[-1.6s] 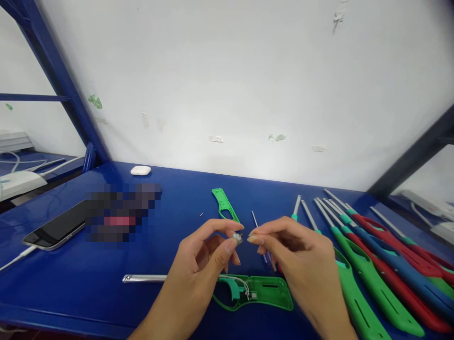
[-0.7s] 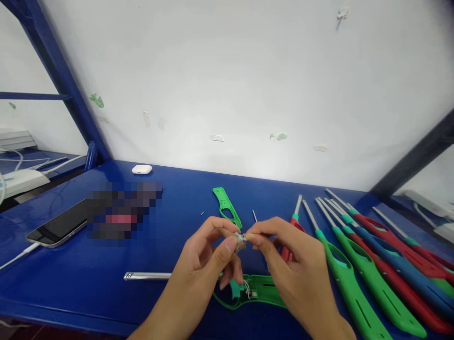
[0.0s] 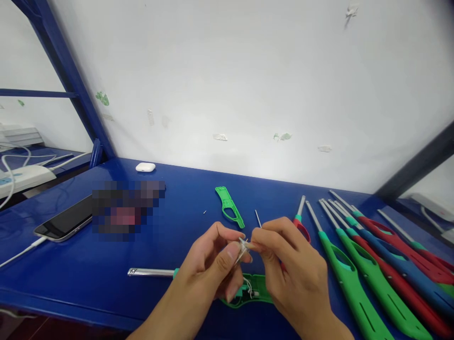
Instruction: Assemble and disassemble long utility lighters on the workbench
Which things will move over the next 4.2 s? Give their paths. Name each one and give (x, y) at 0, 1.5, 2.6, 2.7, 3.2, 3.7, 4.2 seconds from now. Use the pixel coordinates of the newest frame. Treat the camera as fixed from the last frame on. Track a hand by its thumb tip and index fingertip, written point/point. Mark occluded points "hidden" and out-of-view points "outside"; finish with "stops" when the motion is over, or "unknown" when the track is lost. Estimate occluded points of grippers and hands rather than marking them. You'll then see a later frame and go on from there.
clear fuel tank with white valve: (242, 249) (240, 245) (244, 243) (245, 243) (244, 250) (290, 238) (283, 283)
left hand: (242, 236)/(245, 247) (244, 235)/(240, 241) (248, 236)/(249, 239) (247, 237)/(249, 240) (245, 237)/(240, 242) (235, 246)/(246, 250) (221, 278)/(237, 274)
right hand: (263, 237)/(247, 242) (243, 257)/(244, 252) (258, 238)/(254, 249) (259, 239)/(254, 248) (244, 257)/(243, 246) (278, 243)/(275, 246) (269, 278)/(269, 286)

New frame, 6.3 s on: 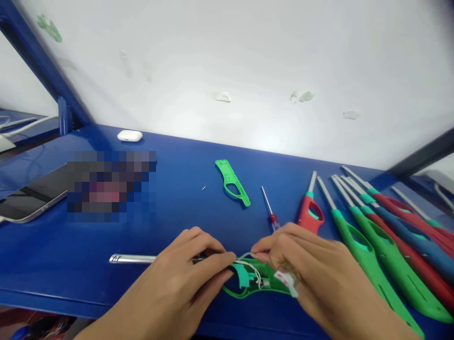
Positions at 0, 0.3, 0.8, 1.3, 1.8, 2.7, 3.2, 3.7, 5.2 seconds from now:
green lighter body with metal nozzle: (238, 274) (238, 274) (238, 273) (237, 275) (239, 277) (251, 280) stops
clear fuel tank with white valve: (288, 279) (282, 279) (286, 314) (267, 308) (289, 279) (279, 254) (276, 250) (273, 255) (270, 258)
left hand: (224, 267)/(241, 268) (223, 266)/(233, 277) (220, 262)/(229, 278) (219, 260)/(224, 283) (219, 263)/(234, 276) (238, 248)/(260, 248) (243, 250)/(258, 254) (241, 248)/(255, 254) (238, 254)/(256, 263)
right hand: (282, 258)/(271, 277) (274, 250)/(274, 276) (269, 260)/(263, 288) (253, 251)/(255, 286) (276, 256)/(279, 281) (276, 259)/(265, 234) (276, 260)/(267, 225) (284, 258)/(273, 253) (278, 261)/(266, 258)

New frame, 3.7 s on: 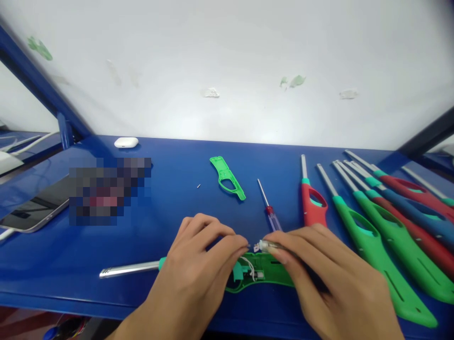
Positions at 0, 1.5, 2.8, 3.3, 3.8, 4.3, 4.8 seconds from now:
green lighter body with metal nozzle: (237, 270) (240, 273) (242, 274) (242, 274) (242, 275) (249, 275) (251, 274)
clear fuel tank with white valve: (267, 246) (264, 250) (263, 251) (265, 250) (264, 252) (263, 258) (264, 261)
left hand: (234, 242)/(248, 247) (232, 248)/(249, 256) (238, 247)/(253, 256) (238, 248)/(251, 252) (237, 252)/(250, 260) (238, 255)/(254, 250) (238, 259)/(246, 265)
right hand: (278, 249)/(266, 245) (271, 253)/(260, 250) (273, 254)/(260, 250) (276, 252)/(261, 250) (272, 252)/(261, 253) (277, 253)/(263, 254) (277, 262)/(265, 260)

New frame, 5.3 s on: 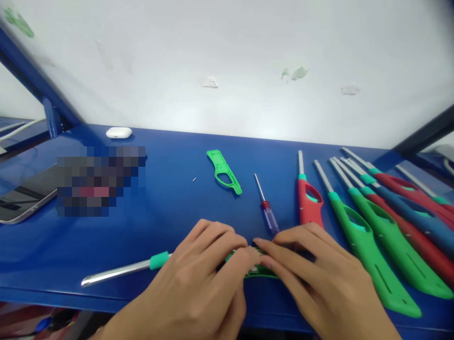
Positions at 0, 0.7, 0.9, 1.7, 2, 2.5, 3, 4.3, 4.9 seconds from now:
green lighter body with metal nozzle: (252, 270) (257, 269) (259, 269) (260, 265) (259, 266) (224, 262) (224, 262) (222, 263) (222, 267)
green lighter casing half: (223, 172) (223, 172) (223, 172) (223, 172) (223, 172) (241, 180) (262, 207) (275, 239) (256, 271)
clear fuel tank with white valve: (260, 252) (259, 254) (260, 254) (264, 255) (268, 267) (268, 267) (268, 267) (268, 267) hidden
left hand: (233, 262)/(257, 262) (227, 263)/(250, 281) (226, 266)/(249, 282) (226, 267)/(245, 303) (221, 273)/(252, 288) (177, 213)/(187, 166) (268, 234)/(273, 231) (172, 259)/(196, 265) (173, 259)/(198, 257)
right hand: (269, 253)/(256, 245) (268, 252)/(257, 252) (268, 251)/(258, 252) (273, 249)/(262, 241) (232, 206)/(223, 189) (260, 180)/(236, 172) (257, 245)/(263, 172) (277, 254)/(268, 212) (263, 280)/(251, 258)

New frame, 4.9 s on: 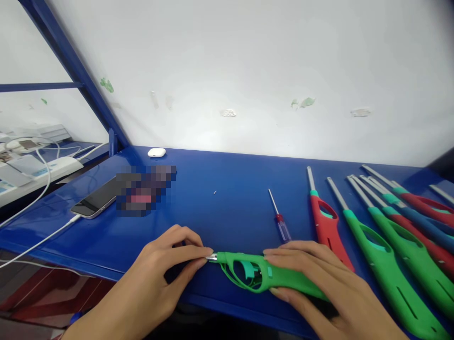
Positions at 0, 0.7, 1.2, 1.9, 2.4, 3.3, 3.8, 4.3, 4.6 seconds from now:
green lighter casing half: (270, 273) (263, 270) stops
left hand: (200, 255)/(220, 256) (204, 253)/(217, 240) (211, 262)/(228, 241) (237, 254)/(234, 257) (228, 251)/(233, 261) (226, 250)/(233, 262) (220, 253)/(227, 266) (233, 256)/(241, 266) (215, 255)/(243, 260)
right hand: (277, 283)/(266, 262) (268, 282)/(255, 258) (274, 278)/(253, 259) (274, 278)/(256, 259) stops

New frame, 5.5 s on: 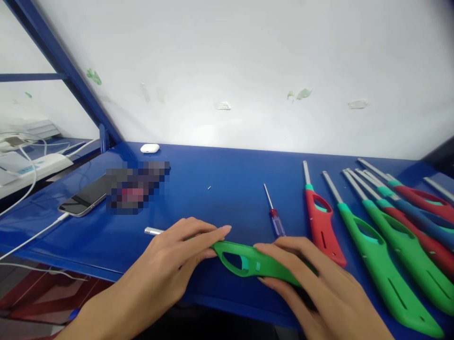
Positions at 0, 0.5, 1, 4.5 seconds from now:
green lighter body with metal nozzle: (238, 262) (246, 258) (249, 262) (237, 261)
green lighter casing half: (260, 262) (263, 255) (266, 260) (256, 308)
left hand: (204, 246)/(232, 230) (214, 248)/(245, 245) (217, 253)/(245, 249) (191, 244)/(229, 252)
right hand: (276, 275)/(259, 247) (279, 270)/(262, 253) (282, 277)/(268, 250) (272, 275)/(255, 265)

